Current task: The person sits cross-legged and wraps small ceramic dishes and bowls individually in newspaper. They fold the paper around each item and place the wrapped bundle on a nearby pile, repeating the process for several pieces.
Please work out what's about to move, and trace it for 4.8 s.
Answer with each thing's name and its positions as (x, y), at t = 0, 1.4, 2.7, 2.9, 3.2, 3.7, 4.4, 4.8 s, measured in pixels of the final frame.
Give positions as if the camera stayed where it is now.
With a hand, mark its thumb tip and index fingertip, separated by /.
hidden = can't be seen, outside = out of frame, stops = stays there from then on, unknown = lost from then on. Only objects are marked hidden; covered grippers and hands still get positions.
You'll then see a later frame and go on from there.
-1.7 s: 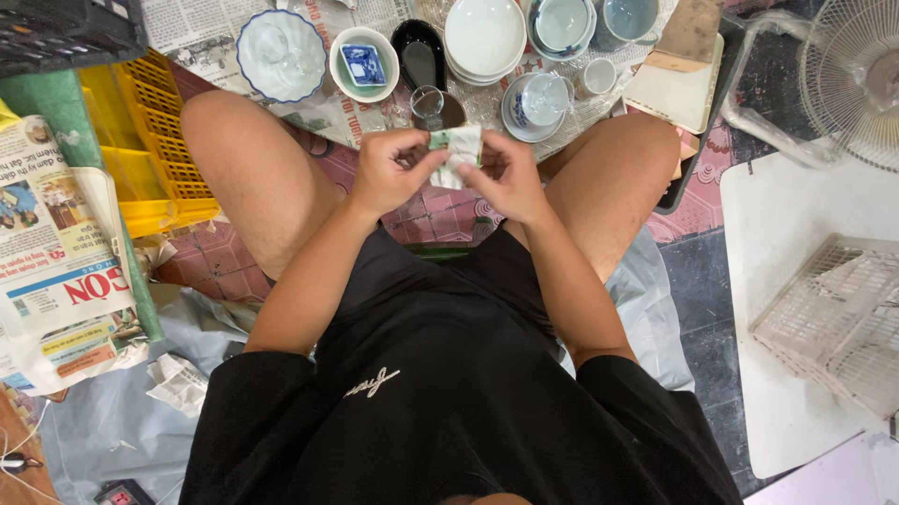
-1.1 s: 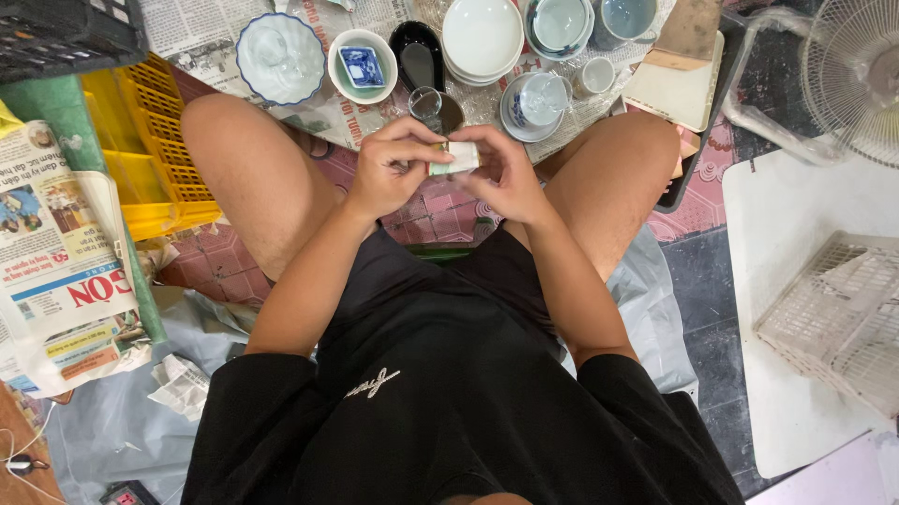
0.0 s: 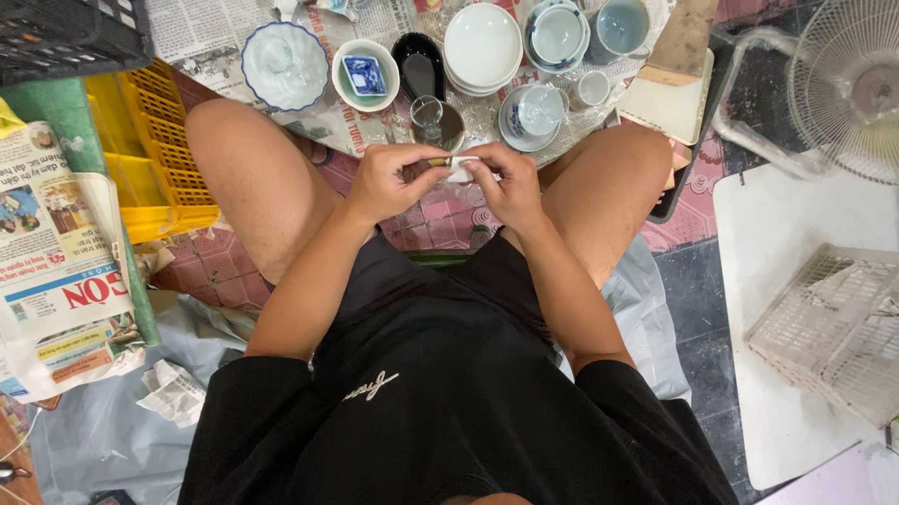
newspaper wrapper with colorful pictures: hidden outside outside outside outside (406, 150) (404, 155) (391, 123)
right hand: (469, 160)/(465, 154) (388, 233)/(365, 196) (395, 183)/(378, 147) (395, 180)/(380, 145) (405, 178)/(394, 133) (438, 197)/(437, 179) (430, 200)/(428, 179) (452, 204)/(451, 188)

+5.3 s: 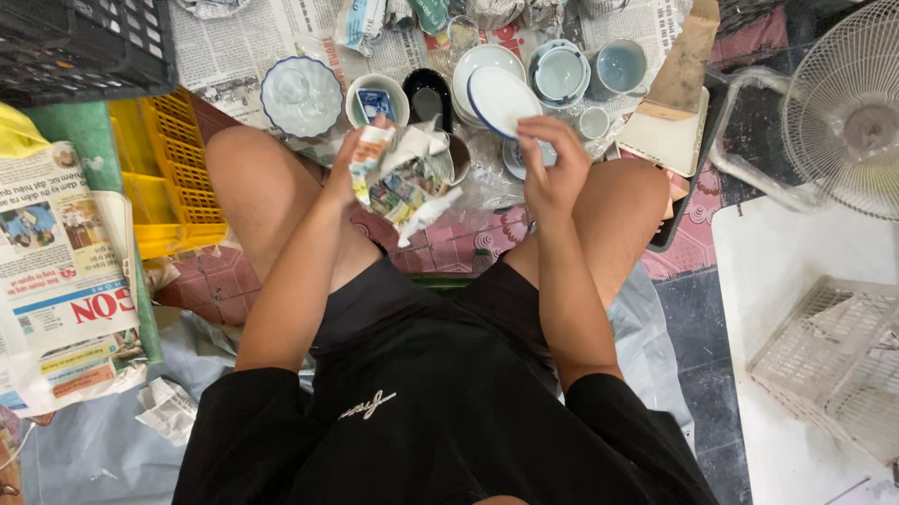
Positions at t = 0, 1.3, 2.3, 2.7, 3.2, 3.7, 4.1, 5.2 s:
newspaper wrapper with colorful pictures: (405, 180) (417, 192) (470, 202) (448, 215) (457, 224) (453, 212) (481, 204) (396, 185)
small white dish with blue rim: (504, 102) (489, 80) stops
left hand: (373, 122)/(394, 129) (389, 137)/(408, 147) (449, 216)/(455, 170) (418, 159)/(420, 154) (441, 207)/(454, 184) (449, 204)/(452, 167) (436, 253)/(448, 214) (437, 174)/(427, 147)
right hand: (522, 136)/(524, 131) (485, 123)/(490, 108) (508, 181)/(510, 177) (496, 201)/(487, 183) (500, 189)/(498, 187) (504, 185)/(504, 199) (550, 175)/(546, 163) (447, 249)/(444, 195)

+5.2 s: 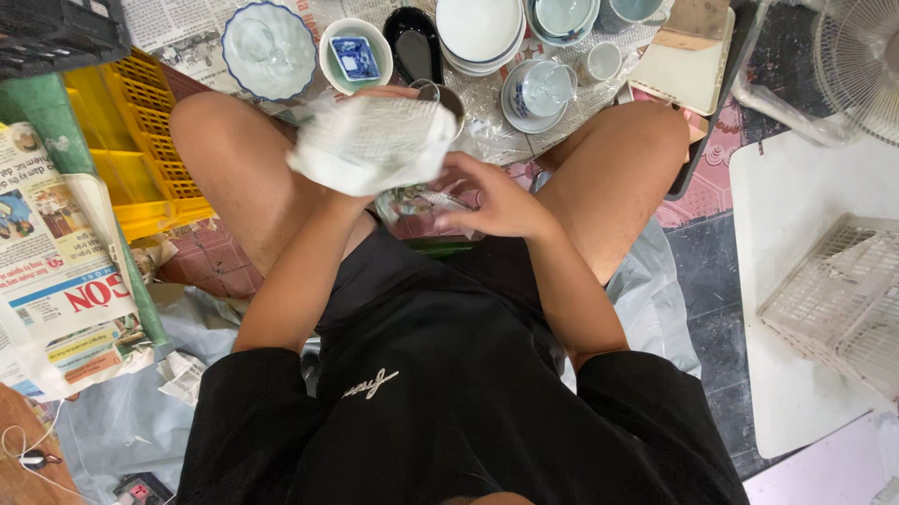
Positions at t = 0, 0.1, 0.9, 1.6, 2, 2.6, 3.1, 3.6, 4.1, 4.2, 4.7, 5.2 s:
newspaper wrapper with colorful pictures: (379, 151) (396, 147) (456, 162) (452, 172) (453, 179) (457, 172) (462, 179) (463, 166) (453, 148) (455, 150) (453, 163) (450, 165)
left hand: (425, 136)/(412, 105) (423, 135)/(409, 109) (456, 232)/(451, 129) (428, 168)/(445, 152) (417, 173)/(443, 175) (442, 166)/(445, 145) (439, 174)/(432, 145) (442, 179)/(448, 144) (442, 156)/(441, 123) (445, 163)/(443, 124) (430, 162)/(450, 152) (421, 167)/(450, 157)
right hand: (441, 218)/(435, 158) (439, 215)/(430, 178) (469, 159)/(504, 105) (477, 166)/(473, 137) (467, 164)/(468, 116) (491, 147)/(485, 126) (477, 168)/(468, 160) (466, 162)/(488, 137) (455, 165)/(458, 148) (458, 162)/(461, 143) (465, 173)/(459, 139) (459, 166)/(456, 128)

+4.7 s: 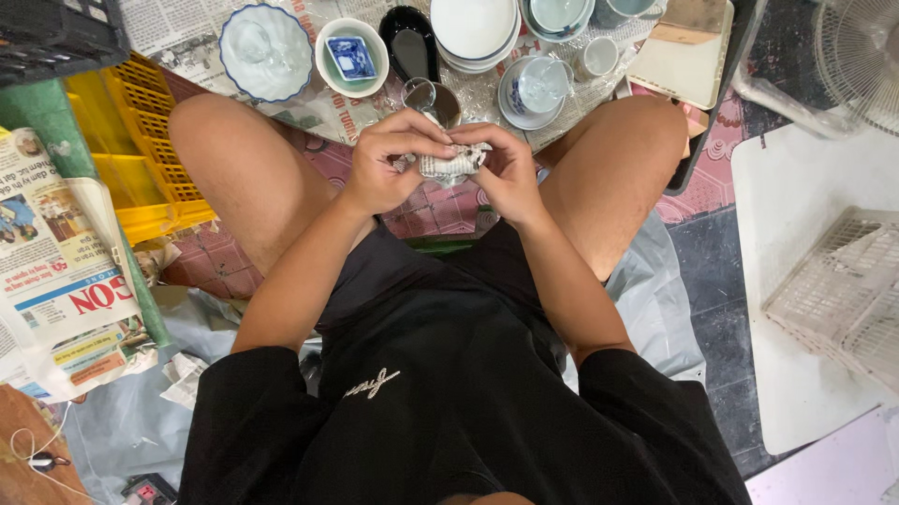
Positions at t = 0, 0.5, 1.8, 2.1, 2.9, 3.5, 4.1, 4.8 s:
newspaper wrapper with colorful pictures: (452, 161) (450, 163) (442, 158) (418, 174) hidden hidden hidden hidden
left hand: (429, 160)/(449, 151) (420, 165)/(448, 155) (443, 170)/(438, 146) (407, 181)/(407, 160) unknown
right hand: (465, 171)/(458, 138) (459, 164)/(455, 126) (463, 160)/(464, 146) (439, 181)/(440, 156) (369, 241)/(349, 198) (367, 188)/(350, 142) (363, 181)/(346, 136) (394, 160)/(389, 104)

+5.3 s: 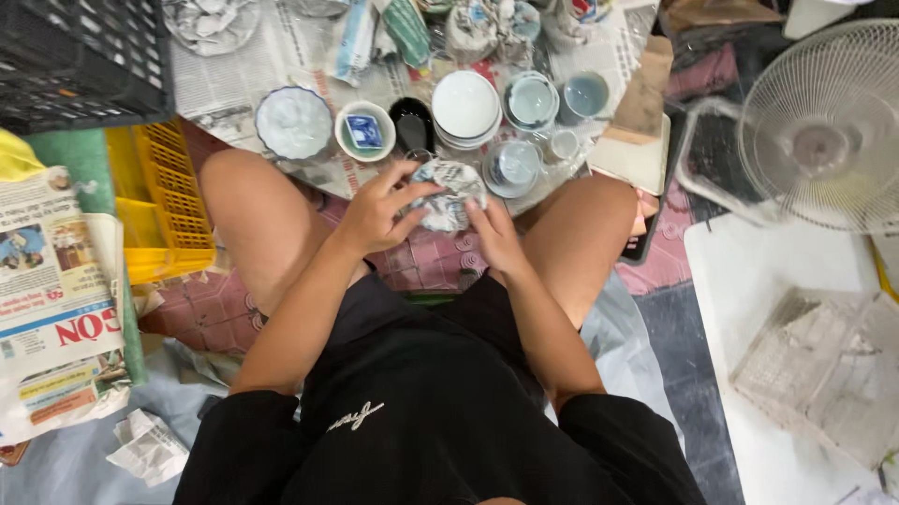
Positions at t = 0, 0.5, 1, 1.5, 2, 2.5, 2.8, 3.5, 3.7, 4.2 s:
newspaper wrapper with blue print: (448, 194) (444, 187) (443, 181) (438, 194) (460, 188) (463, 212) (479, 194) (447, 231) (446, 239) (441, 238)
small white dish: hidden hidden hidden hidden hidden (449, 220) (440, 216) (429, 71) (453, 70) (466, 86)
left hand: (430, 210)/(436, 184) (422, 185)/(414, 172) (402, 171)/(397, 170) (377, 146)/(378, 143) (415, 190)/(407, 179) (420, 217)/(423, 218) (416, 201)/(404, 212) (406, 46)/(397, 39) (432, 41)/(415, 41) (450, 60)/(438, 54)
right hand: (469, 202)/(458, 191) (461, 199)/(457, 175) (477, 187)/(463, 173) (489, 189)/(470, 183) (508, 180)/(489, 171) (500, 198)/(484, 195) (517, 194)/(495, 190) (515, 201)/(496, 203) (515, 200)/(494, 202) (508, 201)/(490, 213)

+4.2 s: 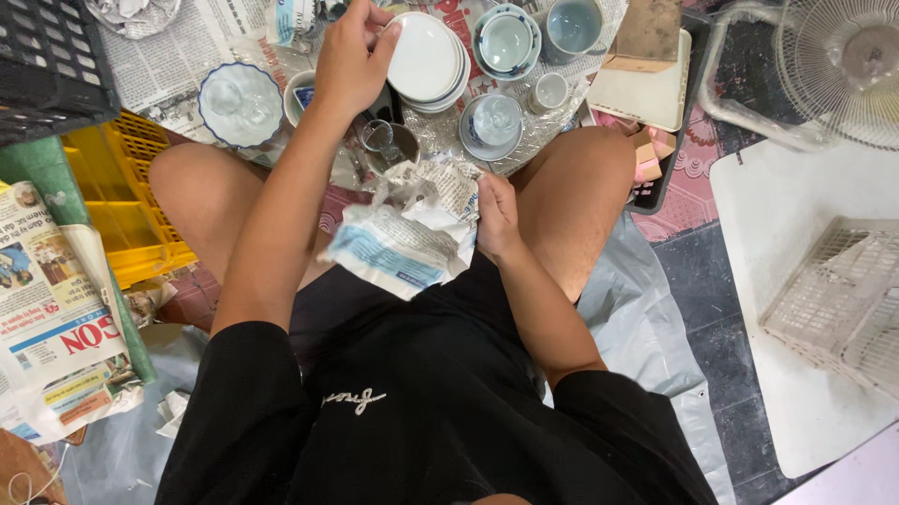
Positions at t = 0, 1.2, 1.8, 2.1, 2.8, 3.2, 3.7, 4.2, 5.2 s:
newspaper wrapper with blue print: (410, 229) (397, 197) (412, 193) (418, 190) (413, 201) (394, 198) (403, 215) (420, 237) (417, 212)
left hand: (397, 26)/(384, 21) (390, 184)/(384, 147) (398, 194)/(388, 165) (396, 197)/(370, 135) (362, 184)/(363, 146) (376, 196)/(371, 164) (377, 211)/(381, 197) (415, 252)/(422, 189) (404, 208)/(407, 192)
right hand: (481, 181)/(464, 194) (417, 213)/(446, 140) (471, 155)/(456, 144) (482, 146)/(472, 161) (493, 156)/(475, 165) (445, 186)/(449, 154) (477, 172)/(459, 153) (448, 229)/(466, 178) (446, 205)/(452, 173)

